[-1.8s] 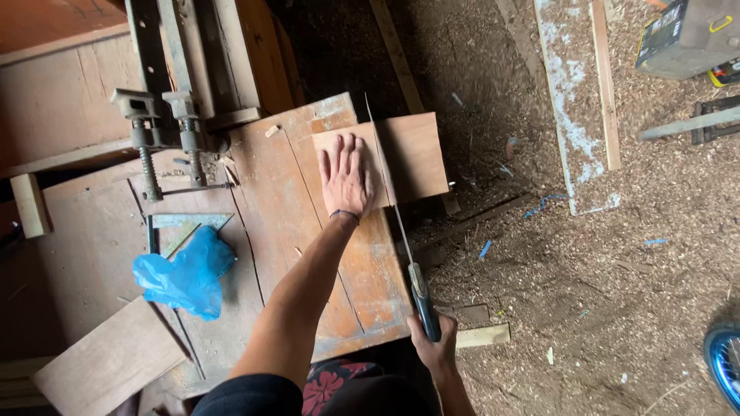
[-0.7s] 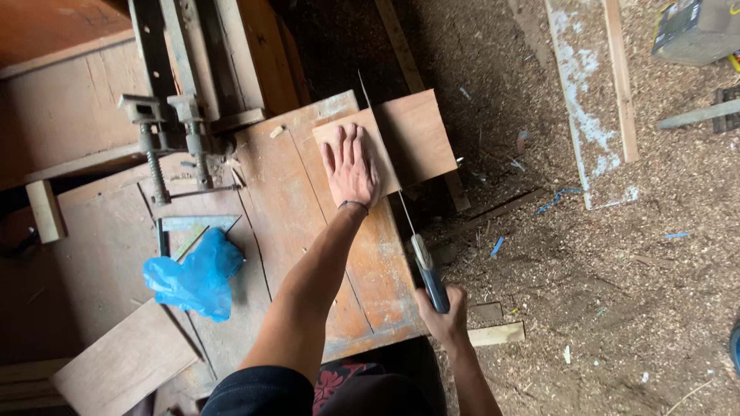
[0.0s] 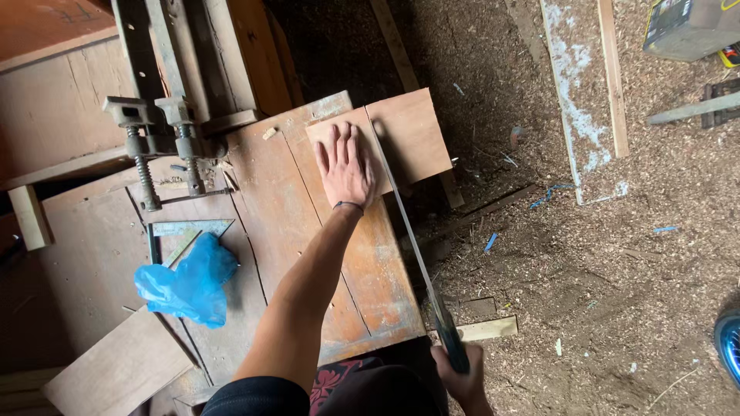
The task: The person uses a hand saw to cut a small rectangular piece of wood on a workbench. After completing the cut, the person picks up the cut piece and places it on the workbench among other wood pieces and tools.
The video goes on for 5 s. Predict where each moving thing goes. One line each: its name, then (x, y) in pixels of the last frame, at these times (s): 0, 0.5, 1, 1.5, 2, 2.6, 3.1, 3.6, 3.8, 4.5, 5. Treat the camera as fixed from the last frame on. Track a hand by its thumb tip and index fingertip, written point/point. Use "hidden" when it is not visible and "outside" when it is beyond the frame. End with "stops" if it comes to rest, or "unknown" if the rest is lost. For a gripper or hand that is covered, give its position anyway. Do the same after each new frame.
hand saw: (419, 254) (406, 210) (409, 228) (407, 223) (413, 213) (394, 185) (371, 152) (388, 150) (386, 147) (403, 157) (377, 131)
small plywood board: (375, 144) (373, 163) (364, 152) (356, 151) stops
left hand: (366, 149)/(352, 122) (369, 163)/(364, 131) (364, 158)/(359, 129) (364, 160)/(358, 133) (364, 161)/(356, 133) (367, 166)/(360, 133) (369, 159)/(360, 131) (371, 159)/(363, 130) (370, 159)/(363, 130) (375, 160)/(366, 132) (375, 154)/(368, 124)
right hand: (434, 337)/(441, 355) (413, 288)/(417, 302) (433, 310)/(427, 304) (427, 261)/(418, 260) (444, 259)/(436, 262) (413, 196)/(413, 226) (381, 153)/(387, 188) (410, 162)/(415, 188) (404, 157)/(411, 177) (429, 156)/(447, 163) (396, 116)/(416, 128)

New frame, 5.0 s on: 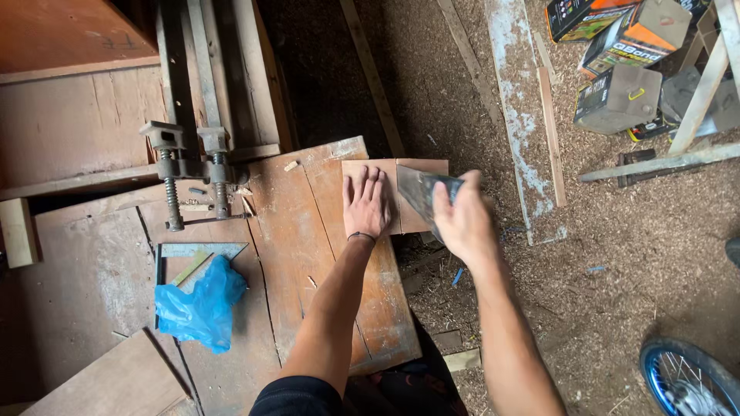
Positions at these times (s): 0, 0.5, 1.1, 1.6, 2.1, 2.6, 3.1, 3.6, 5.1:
hand saw: (421, 192) (415, 191) (408, 186) (427, 223) (427, 216) (417, 210) (414, 229) (419, 258) (439, 226)
left hand: (385, 199)/(380, 170) (386, 204)/(381, 175) (387, 207)/(380, 178) (385, 208)/(380, 180) (382, 210)/(376, 183) (375, 213)/(370, 185) (379, 214)/(373, 185) (376, 211)/(373, 184) (372, 222)/(366, 188)
right hand: (443, 182)/(455, 192) (438, 178)/(453, 184) (432, 201)/(442, 207) (455, 247)/(463, 249) (454, 218)/(470, 224) (437, 211)/(449, 220) (437, 256)/(449, 257) (439, 311)/(435, 311) (483, 235)/(490, 221)

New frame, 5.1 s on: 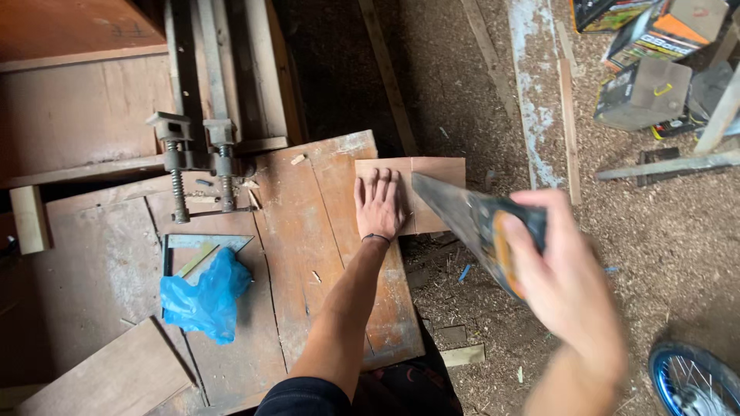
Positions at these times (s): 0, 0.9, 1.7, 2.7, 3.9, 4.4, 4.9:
hand saw: (467, 220) (468, 215) (438, 200) (466, 216) (447, 197) (451, 207) (438, 199)
right hand: (515, 231)/(524, 216) (512, 214)/(517, 199) (464, 207)/(470, 200) (500, 218)/(511, 207) (490, 204)/(499, 196) (473, 196)/(479, 187) (465, 191)/(475, 184)

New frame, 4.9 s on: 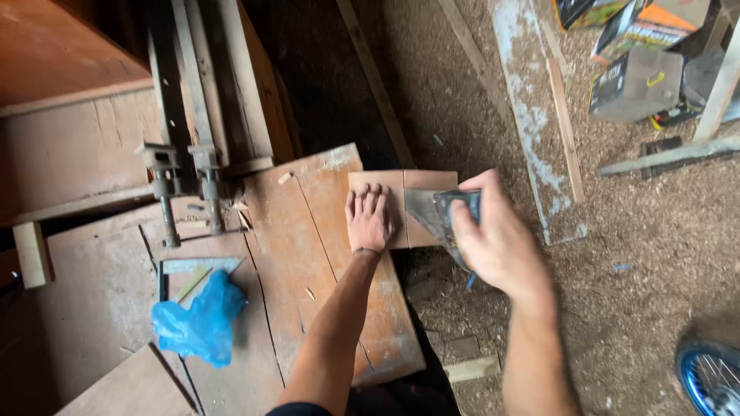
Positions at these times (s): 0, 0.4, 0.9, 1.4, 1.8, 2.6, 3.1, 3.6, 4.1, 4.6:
hand saw: (432, 213) (431, 207) (421, 205) (457, 213) (450, 189) (438, 191) (418, 184) (344, 247) stops
small plywood board: (394, 207) (394, 207) (394, 207) (394, 207) (376, 205) (340, 255) (347, 254) (286, 327) stops
left hand: (387, 212)/(385, 184) (387, 212)/(381, 182) (387, 218)/(382, 189) (383, 210)/(380, 184) (408, 222)/(373, 189) (382, 261)/(356, 237) (381, 265)/(360, 241) (395, 249)/(391, 238) (486, 202)/(480, 192) (438, 210)/(423, 198)
right hand: (459, 203)/(469, 196) (455, 199)/(462, 191) (437, 201)/(444, 193) (497, 222)/(505, 204) (460, 232)/(473, 213) (432, 258)/(430, 242) (389, 276)/(391, 260) (421, 259)/(414, 249) (524, 190)/(522, 178) (457, 190)/(460, 173)

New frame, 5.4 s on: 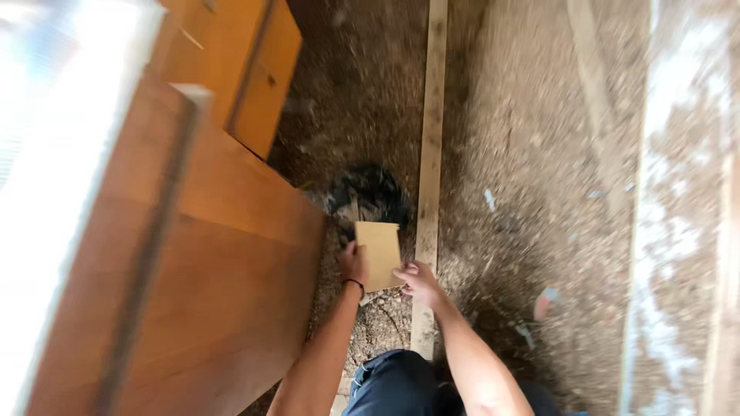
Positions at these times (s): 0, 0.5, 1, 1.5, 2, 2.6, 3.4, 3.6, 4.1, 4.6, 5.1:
plywood piece with pale yellow face: (378, 255) (367, 335) outside outside outside outside outside outside outside outside outside
left hand: (364, 238)/(364, 239) (295, 394)/(307, 366) outside outside outside outside outside outside outside outside outside
right hand: (392, 265)/(394, 262) (418, 364)/(407, 317) outside outside outside outside outside outside outside outside outside

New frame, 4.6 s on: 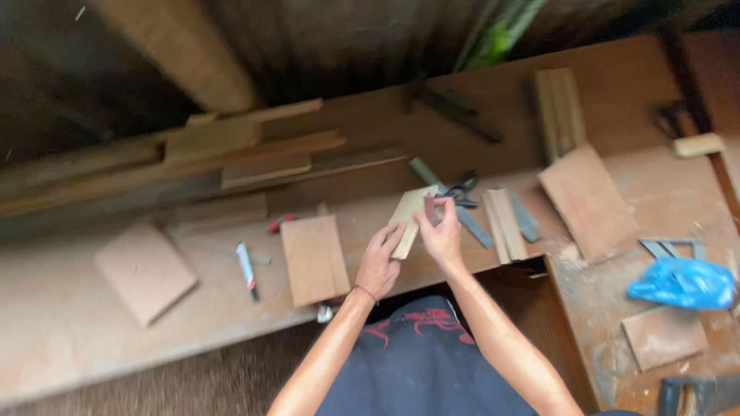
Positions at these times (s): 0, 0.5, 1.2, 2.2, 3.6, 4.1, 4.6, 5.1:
plywood piece with pale yellow face: (410, 217) (548, 332) outside outside outside outside outside outside
rolled maroon sandpaper: (432, 209) (617, 358) outside outside outside outside outside outside
left hand: (395, 257)/(406, 220) (527, 340)/(544, 331) outside outside outside outside outside outside
right hand: (418, 213)/(434, 206) (577, 325)/(584, 327) outside outside outside outside outside outside

